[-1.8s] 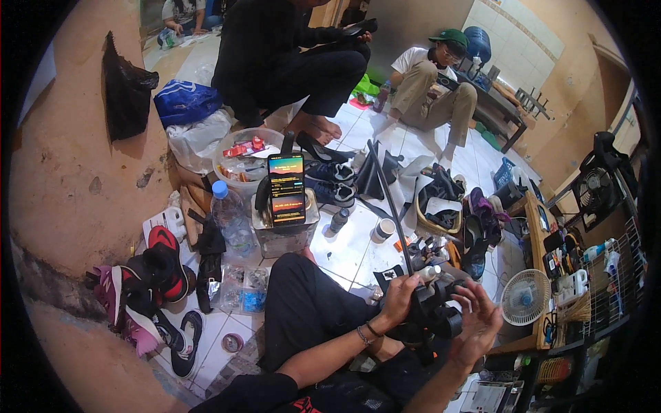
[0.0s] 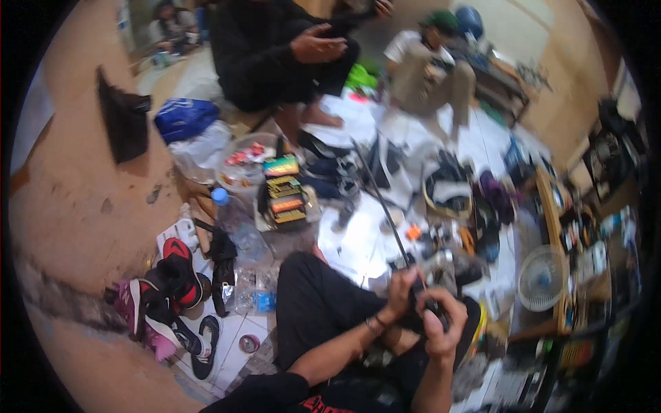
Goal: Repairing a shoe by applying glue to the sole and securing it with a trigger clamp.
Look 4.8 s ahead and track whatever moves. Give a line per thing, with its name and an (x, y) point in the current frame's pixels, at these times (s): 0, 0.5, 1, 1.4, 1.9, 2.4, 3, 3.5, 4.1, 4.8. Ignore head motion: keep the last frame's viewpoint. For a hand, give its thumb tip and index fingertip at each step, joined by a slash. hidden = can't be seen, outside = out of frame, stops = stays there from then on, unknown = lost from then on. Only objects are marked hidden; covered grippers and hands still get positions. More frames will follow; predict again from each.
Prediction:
black trigger bar clamp: (421, 294) (394, 306) (396, 334) (400, 339) (401, 335) (404, 336) (400, 332) (405, 358) (417, 373) (415, 368)
blue Nike shoe: (436, 284) (437, 296) (437, 296) (437, 302) (441, 296) (451, 299) (453, 313) (448, 309) (445, 305) (447, 298)
left hand: (419, 285)/(418, 282) (365, 280)/(402, 290) (364, 328)/(405, 316) (377, 337)/(413, 323) (375, 333)/(412, 323) (371, 331)/(408, 323) (363, 325)/(409, 321) (373, 360)/(408, 337) (404, 375)/(407, 358) (391, 379)/(412, 353)
right hand: (426, 316)/(423, 292) (351, 362)/(357, 348) (365, 402)/(364, 397) (364, 401)/(353, 391) (366, 399)/(361, 390) (370, 403)/(369, 400) (386, 409)/(398, 364) (453, 351)/(443, 319) (459, 346)/(430, 314) (461, 336)/(439, 311)

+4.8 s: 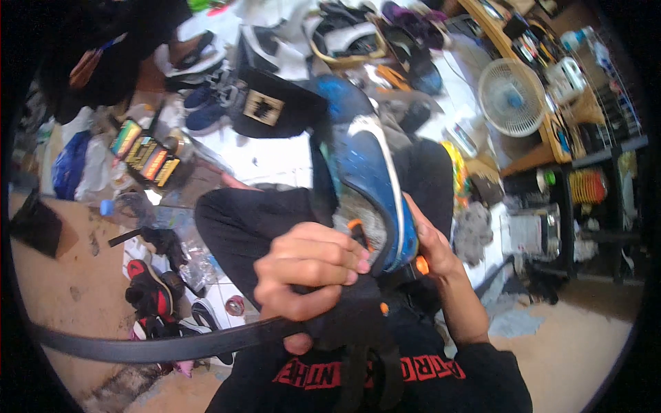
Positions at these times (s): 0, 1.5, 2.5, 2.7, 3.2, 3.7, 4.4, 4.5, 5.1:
black trigger bar clamp: (343, 315) (296, 254) (308, 342) (310, 347) (286, 326) (247, 324) (343, 281) (357, 248) (458, 179)
blue Nike shoe: (367, 181) (358, 186) (350, 211) (347, 209) (337, 195) (323, 199) (372, 202) (368, 199) (389, 206)
left hand: (301, 347)/(337, 288) (233, 253)/(293, 221) (248, 365)/(293, 316) (253, 368)/(293, 321) (225, 346)/(264, 299) (187, 323)/(225, 295) (300, 275)/(321, 241) (326, 231)/(341, 210) (286, 160)/(292, 130)
right hand: (421, 225)/(383, 193) (392, 232)/(376, 206) (399, 278)/(353, 222) (399, 280)/(350, 223) (391, 256)/(348, 202) (367, 283)/(346, 212) (421, 365)/(419, 270) (392, 389)/(380, 311) (584, 244)/(557, 205)

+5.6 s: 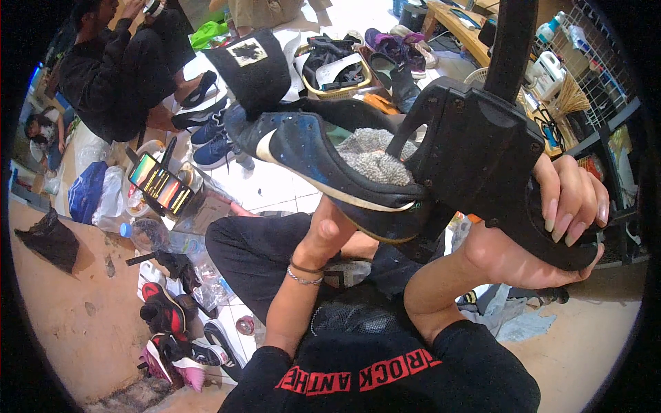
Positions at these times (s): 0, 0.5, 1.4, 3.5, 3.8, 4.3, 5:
black trigger bar clamp: (477, 150) (452, 129) (483, 180) (466, 176) (405, 130) (348, 141) (285, 157)
blue Nike shoe: (330, 165) (327, 157) (295, 204) (360, 150) (356, 136) (338, 150) (286, 148)
left hand: (330, 225)/(359, 168) (331, 219)/(336, 166) (384, 279)/(372, 208) (352, 233)/(388, 164) (326, 189)/(372, 150) (310, 177)/(313, 187) (260, 90)/(264, 110)
right hand: (595, 260)/(597, 220) (542, 175)/(535, 156) (564, 207)/(569, 213) (589, 272)/(587, 191) (556, 222)/(531, 188) (495, 206)/(450, 181) (335, 210)/(330, 172)

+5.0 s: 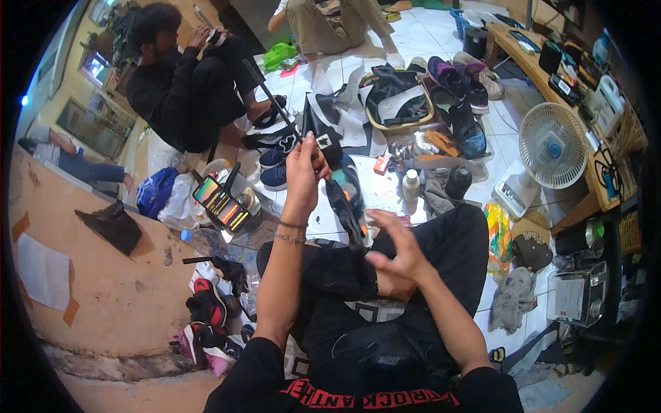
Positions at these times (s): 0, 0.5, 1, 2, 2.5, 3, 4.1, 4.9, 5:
black trigger bar clamp: (336, 196) (322, 185) (333, 187) (307, 196) (313, 204) (336, 190) (363, 185) stops
blue Nike shoe: (344, 184) (345, 174) (352, 176) (343, 171) (343, 171) (366, 166) (362, 173) stops
small grey bottle with dark cap: hidden hidden hidden hidden hidden (281, 206) (283, 194) (289, 184) (290, 184)
left hand: (310, 134)/(314, 154) (308, 139)/(310, 157) (327, 141)/(316, 131) (280, 145)/(259, 145) (306, 214)/(308, 221) (296, 194)/(295, 195) (293, 192)/(279, 190) (297, 182)/(282, 182) (295, 180)/(280, 179)
right hand: (371, 256)/(371, 219) (393, 227)/(392, 228) (422, 214)/(417, 216) (397, 183)/(393, 180) (285, 190)/(287, 184) (306, 155)/(309, 152) (353, 147)/(355, 154) stops

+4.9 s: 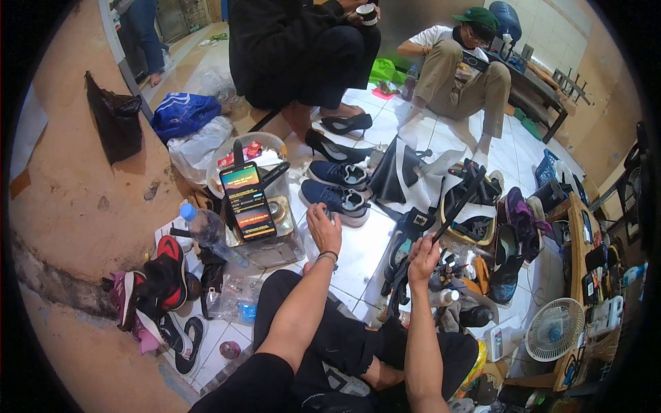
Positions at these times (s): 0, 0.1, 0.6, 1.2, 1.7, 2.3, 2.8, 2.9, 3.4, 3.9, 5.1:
black trigger bar clamp: (403, 271) (403, 272) (409, 273) (398, 234) (396, 252) (391, 243) (382, 257) (375, 260) (365, 246) (378, 258) (382, 259)
blue Nike shoe: (401, 248) (399, 248) (403, 249) (381, 255) (395, 241) (400, 237) (390, 246) (389, 245) (387, 241) (392, 243) (394, 243)
left hand: (336, 215)/(323, 206) (338, 214)/(324, 204) (376, 294)/(373, 276) (377, 295)/(374, 261) (384, 282)/(383, 257) (384, 281)/(372, 256) (380, 283)/(374, 256) (376, 281)/(372, 255) (368, 267)/(366, 245) (380, 278)/(381, 256) (386, 284)/(378, 254)
right hand: (428, 237)/(420, 240) (428, 235)/(421, 237) (440, 239)/(431, 246) (400, 218)/(393, 224) (415, 228)/(413, 222) (462, 374)/(462, 373) (434, 374)/(441, 365) (437, 371)/(442, 364) (452, 365)/(467, 355) stops

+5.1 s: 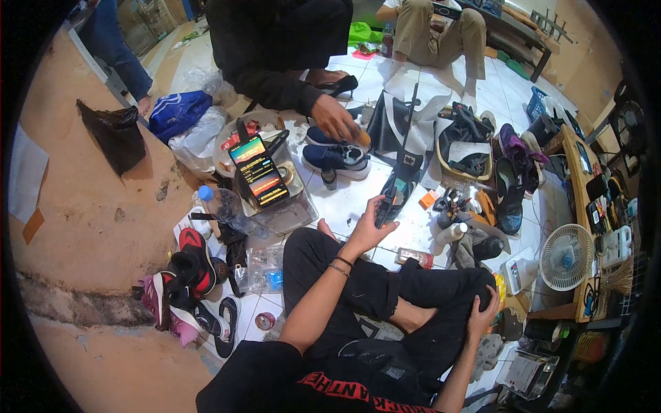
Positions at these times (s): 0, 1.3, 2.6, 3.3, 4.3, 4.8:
black trigger bar clamp: (389, 203) (399, 187) (392, 202) (389, 199) (425, 206) (417, 192)
blue Nike shoe: (399, 188) (402, 177) (398, 186) (393, 178) (413, 189) (410, 172)
left hand: (397, 224)/(384, 198) (399, 211)/(394, 188) (398, 230)/(395, 219) (398, 226)/(395, 216) (430, 231)/(424, 229) (429, 216)/(425, 214)

